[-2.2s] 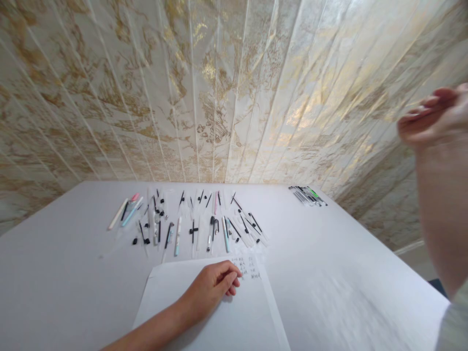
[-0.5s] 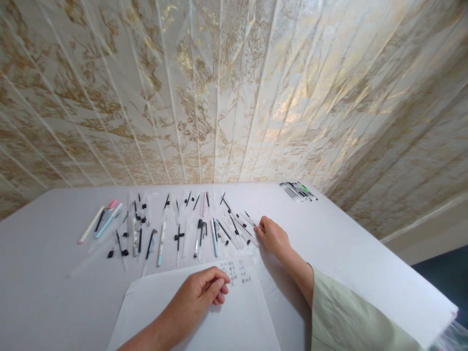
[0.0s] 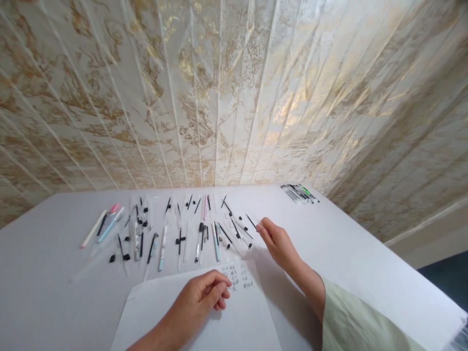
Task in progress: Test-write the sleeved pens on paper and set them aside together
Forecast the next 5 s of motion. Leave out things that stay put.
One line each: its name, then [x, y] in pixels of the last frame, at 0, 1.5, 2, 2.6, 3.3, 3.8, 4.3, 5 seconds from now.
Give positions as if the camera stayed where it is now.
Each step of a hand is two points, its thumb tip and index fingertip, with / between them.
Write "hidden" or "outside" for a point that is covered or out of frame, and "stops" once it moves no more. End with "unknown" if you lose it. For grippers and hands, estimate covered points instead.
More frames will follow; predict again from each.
clear pen barrel: hidden [201, 254] [204, 250] [207, 252] [213, 259] [214, 264] [212, 263] [208, 260]
black ink refill: [252, 222] [255, 220] [244, 244] [238, 250] [213, 259] [209, 264] [207, 262] [205, 260]
left hand: [227, 280]/[230, 288] [205, 253]/[209, 257] [198, 251]/[203, 250] [201, 251]/[206, 252] [211, 257]/[218, 256] [214, 262]/[222, 260] [214, 263]/[222, 260] [214, 259]/[220, 257]
right hand: [257, 226]/[260, 237] [263, 230]/[264, 233] [260, 241]/[264, 245] [254, 248]/[259, 251] [241, 257]/[244, 254] [237, 260]/[242, 268] [236, 262]/[241, 266] [249, 231]/[243, 228]

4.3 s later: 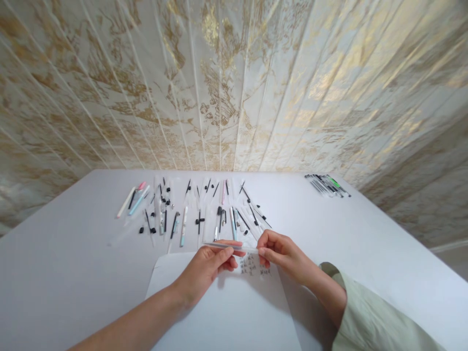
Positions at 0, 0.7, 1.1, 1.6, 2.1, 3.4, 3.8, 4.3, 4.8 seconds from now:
clear pen barrel: [233, 247] [228, 244] [229, 243] [228, 241] [225, 235] stops
black ink refill: [228, 246] [225, 244] [226, 242] [225, 241] [222, 235] stops
black pen end plug: [264, 217] [264, 217] [266, 218] [269, 217] [254, 233] [251, 235] stops
left hand: [235, 248]/[242, 245] [235, 243]/[240, 242] [232, 242]/[239, 242] [230, 240]/[238, 240] [224, 234]/[230, 233] stops
right hand: [257, 249]/[261, 254] [269, 219]/[262, 216] [270, 221]/[266, 218] [272, 220]/[266, 218] [258, 238]/[255, 237] [255, 239]/[252, 237] [255, 239]/[252, 236] [253, 237]/[251, 237] [253, 235]/[255, 244]

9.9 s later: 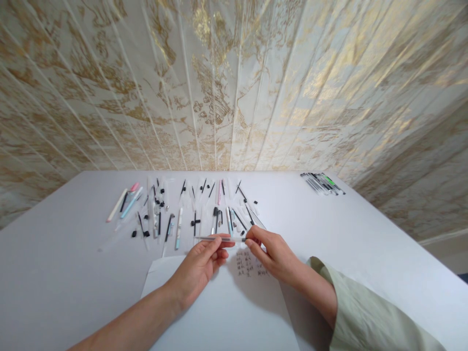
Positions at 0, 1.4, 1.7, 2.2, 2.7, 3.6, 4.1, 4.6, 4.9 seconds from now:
clear pen barrel: [221, 239] [220, 239] [220, 239] [220, 239] [220, 239] [225, 242] [226, 247] [224, 256] [225, 260]
black ink refill: [219, 239] [218, 239] [218, 239] [218, 239] [218, 239] [223, 242] [224, 246] [221, 254] [223, 257]
black pen end plug: [244, 240] [244, 240] [243, 241] [244, 241] [244, 242] [248, 249] [248, 261] [242, 274] [243, 280]
clear pen cap: hidden hidden hidden hidden hidden hidden [258, 214] [233, 241] hidden
left hand: [222, 236]/[228, 236] [223, 236]/[229, 237] [223, 236]/[229, 238] [223, 236]/[229, 238] [222, 235]/[229, 238] [216, 233]/[227, 239] [218, 235]/[228, 243] [224, 239]/[228, 240] [228, 241]/[228, 246]
right hand: [248, 243]/[251, 249] [249, 242]/[252, 250] [247, 240]/[253, 251] [248, 241]/[252, 251] [243, 244]/[247, 250] [256, 221]/[257, 229] [260, 210]/[262, 211] [237, 238]/[240, 239] [233, 250]/[228, 251]

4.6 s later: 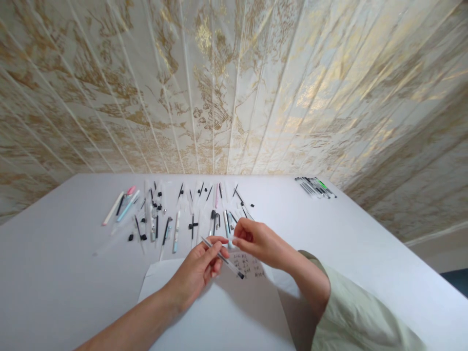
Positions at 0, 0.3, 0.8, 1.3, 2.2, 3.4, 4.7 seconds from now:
clear pen barrel: [222, 257] [224, 262] [225, 258] [224, 260] [219, 276] [260, 220] [247, 256]
black ink refill: [220, 255] [222, 259] [223, 256] [222, 258] [217, 272] [257, 219] [244, 255]
black pen end plug: [241, 275] [241, 281] [243, 275] [244, 275] [229, 296] [282, 227] [265, 255]
left hand: [223, 241]/[227, 242] [227, 243]/[227, 248] [225, 244]/[226, 246] [224, 241]/[224, 253] [221, 245]/[226, 240] [223, 245]/[223, 262] [213, 282]/[220, 274]
right hand: [235, 240]/[238, 241] [231, 251]/[227, 253] [258, 217]/[256, 218] [259, 217]/[257, 218] [231, 245]/[228, 250] [261, 213]/[244, 218] [229, 252]/[234, 258]

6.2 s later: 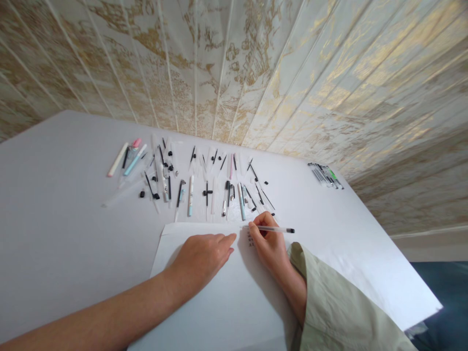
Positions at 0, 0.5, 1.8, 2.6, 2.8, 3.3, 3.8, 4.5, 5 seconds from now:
clear pen barrel: [271, 229] [270, 228] [291, 226] [245, 267] [245, 267] [252, 258] [247, 253] [251, 252] [264, 249]
black ink refill: [268, 228] [267, 228] [287, 225] [244, 263] [245, 263] [250, 254] [246, 249] [249, 248] [262, 245]
black pen end plug: [291, 230] [290, 230] [315, 233] [251, 300] [251, 299] [260, 286] [255, 274] [262, 273] [277, 273]
clear pen cap: hidden hidden [211, 238] [221, 247] [222, 251] [225, 253] [223, 250] [223, 253] hidden
left hand: [228, 248]/[233, 242] [229, 248]/[233, 242] [224, 223]/[233, 219] [227, 217]/[246, 227] [231, 220]/[248, 228] [232, 220]/[247, 229] [233, 219]/[253, 228] [231, 220]/[243, 223] [238, 232]/[239, 238]
right hand: [251, 223]/[256, 230] [251, 223]/[255, 229] [269, 216]/[267, 220] [236, 245]/[228, 247] [234, 246]/[231, 250] [237, 247]/[236, 248] [233, 242]/[231, 243] [236, 244]/[234, 245] [239, 232]/[241, 235]

